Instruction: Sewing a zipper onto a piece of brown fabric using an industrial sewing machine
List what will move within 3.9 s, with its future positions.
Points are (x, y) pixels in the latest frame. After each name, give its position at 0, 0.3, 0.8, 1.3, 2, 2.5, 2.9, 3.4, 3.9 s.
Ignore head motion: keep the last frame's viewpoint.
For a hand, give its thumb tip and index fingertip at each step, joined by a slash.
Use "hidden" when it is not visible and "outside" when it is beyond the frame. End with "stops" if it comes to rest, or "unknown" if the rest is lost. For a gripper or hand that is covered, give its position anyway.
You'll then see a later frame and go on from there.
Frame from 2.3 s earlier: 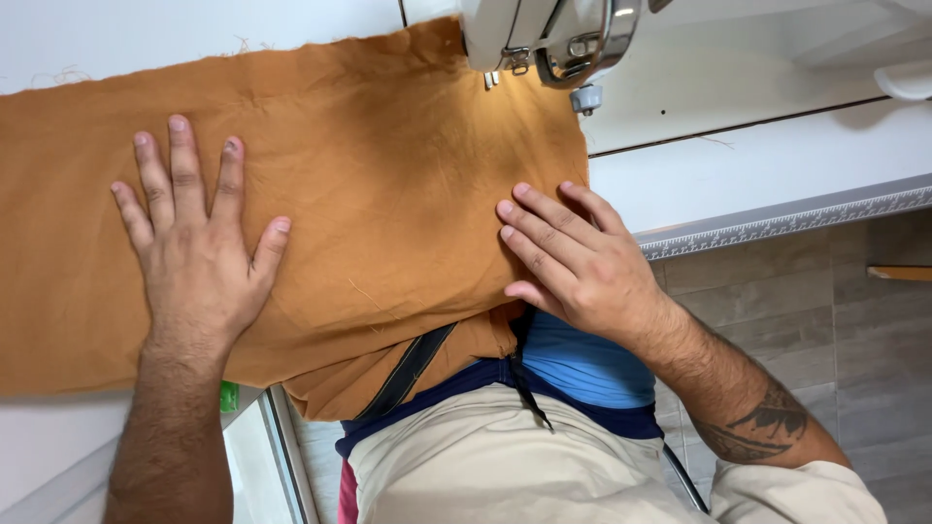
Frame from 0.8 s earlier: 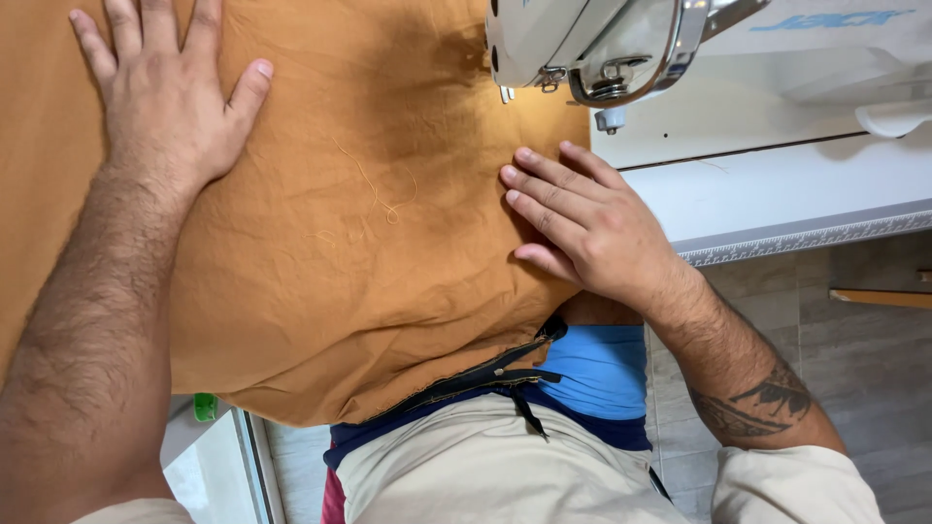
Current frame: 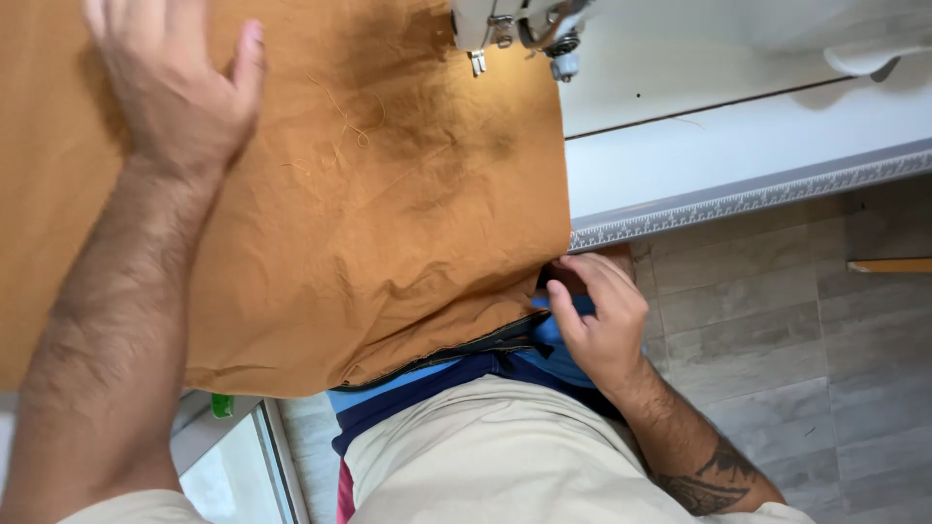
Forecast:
brown fabric: (291, 182) (258, 164) (352, 160) (287, 159) (276, 180) (231, 187) (254, 151) (314, 159) (282, 171)
black zipper: (466, 349) (452, 366) (485, 396) (480, 372) (478, 312) hidden hidden hidden hidden
left hand: (259, 23)/(203, 1) (542, 244)/(555, 221) (457, 207)/(491, 222) (376, 221)/(366, 178) (181, 174)/(103, 108) (157, 121)/(82, 51) (471, 254)/(499, 216) (471, 259)/(512, 242) (228, 206)/(151, 144)
right hand: (557, 279)/(562, 263) (550, 279)/(567, 287) (521, 323)/(510, 318) (538, 293)/(530, 255) (498, 261)/(502, 211) (532, 291)/(533, 288) (534, 285)/(552, 263) (513, 318)/(515, 281) (513, 330)/(518, 286)

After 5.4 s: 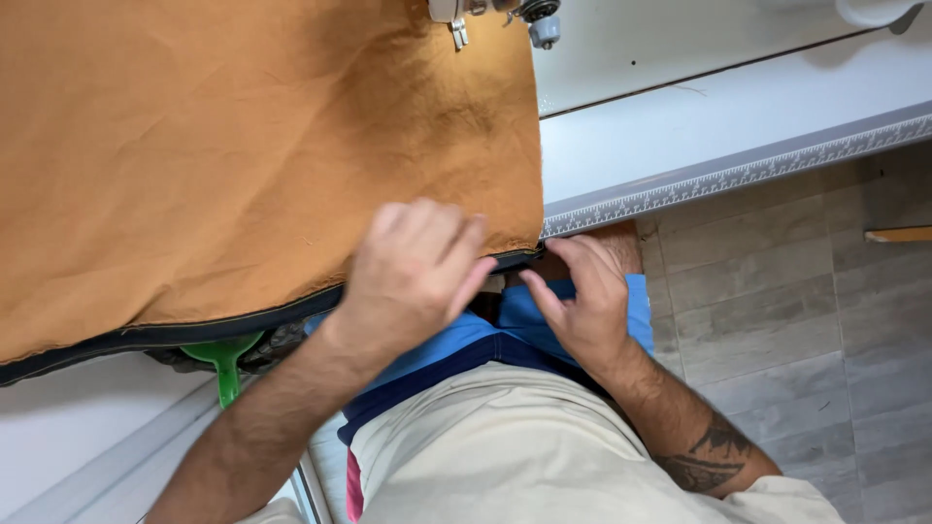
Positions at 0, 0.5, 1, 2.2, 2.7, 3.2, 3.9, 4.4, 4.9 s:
brown fabric: (255, 138) (258, 122) (283, 119) (259, 127) (258, 96) (247, 98) (241, 98) (234, 97) (234, 97)
black zipper: (277, 316) (320, 324) (328, 313) (314, 255) (315, 190) (289, 189) (284, 191) (277, 189) (270, 192)
left hand: (496, 260)/(480, 223) (436, 233)/(441, 237) (473, 243)/(461, 249) (341, 159)/(280, 55) (315, 88)/(247, 2) (464, 143)/(464, 153) (460, 170)/(451, 177) (433, 168)/(432, 188) (421, 151)/(434, 152)
right hand: (525, 269)/(548, 244) (579, 294)/(590, 282) (490, 157)/(478, 125) (463, 244)/(467, 188) (522, 147)/(535, 126) (482, 188)/(486, 158) (492, 160)/(489, 164) (491, 122)/(486, 141) (470, 162)/(472, 161)

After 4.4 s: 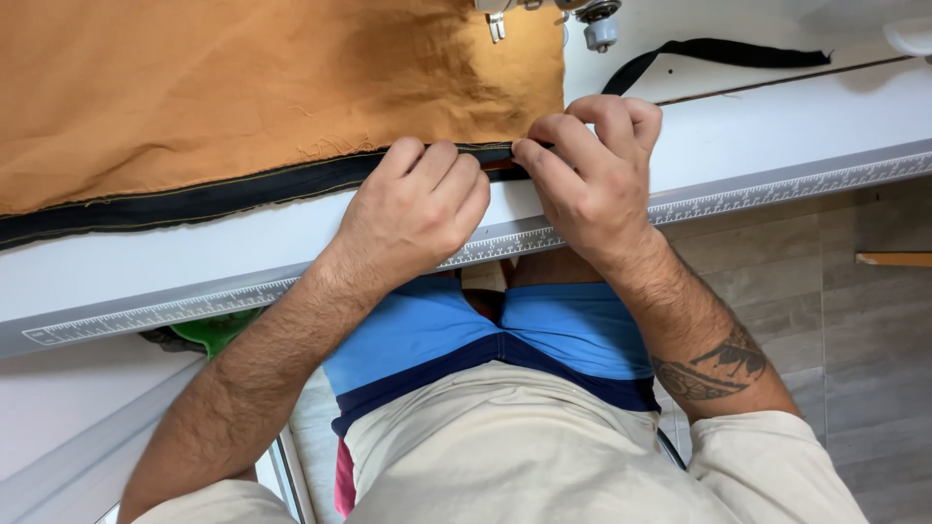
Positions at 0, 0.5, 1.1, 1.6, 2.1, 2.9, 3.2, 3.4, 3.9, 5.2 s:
brown fabric: (269, 80) (271, 80) (264, 79) (265, 77) (248, 68) (194, 45) (195, 47) (195, 47) (181, 40) (189, 51)
black zipper: (306, 179) (300, 182) (302, 181) (303, 181) (291, 171) (269, 135) (268, 134) (268, 134) (263, 130) (263, 124)
white sewing machine reverse lever: (910, 36) (910, 36) (910, 36) (910, 36) (910, 36) (910, 36) (910, 36) (910, 36) (910, 36) (885, 41)
left hand: (467, 169)/(462, 188) (460, 151)/(471, 153) (482, 140)/(490, 140) (478, 165)/(475, 162) (484, 130)/(469, 146) (466, 35)/(452, 62) (463, 35)/(452, 60) (466, 34)/(455, 61) (457, 9)/(444, 46) (452, 12)/(444, 38)
right hand: (531, 127)/(523, 146) (506, 166)/(507, 165) (506, 151)/(501, 141) (514, 187)/(504, 173) (501, 184)/(498, 149) (524, 106)/(524, 64) (533, 97)/(531, 54) (532, 99)/(532, 57) (526, 100)/(529, 45) (835, 69)/(840, 57)

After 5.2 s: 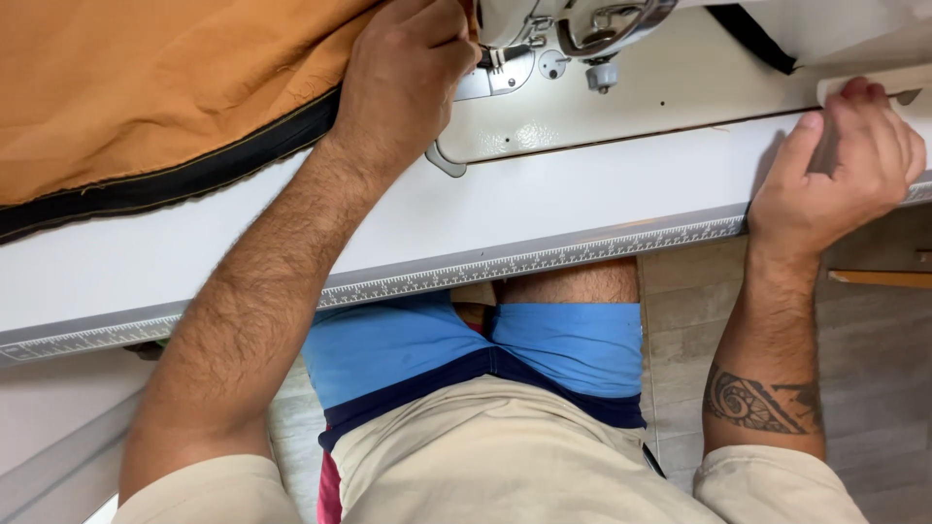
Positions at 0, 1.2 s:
white sewing machine reverse lever: (866, 87) (882, 73)
right hand: (820, 112)/(824, 99) (831, 121)/(906, 81)

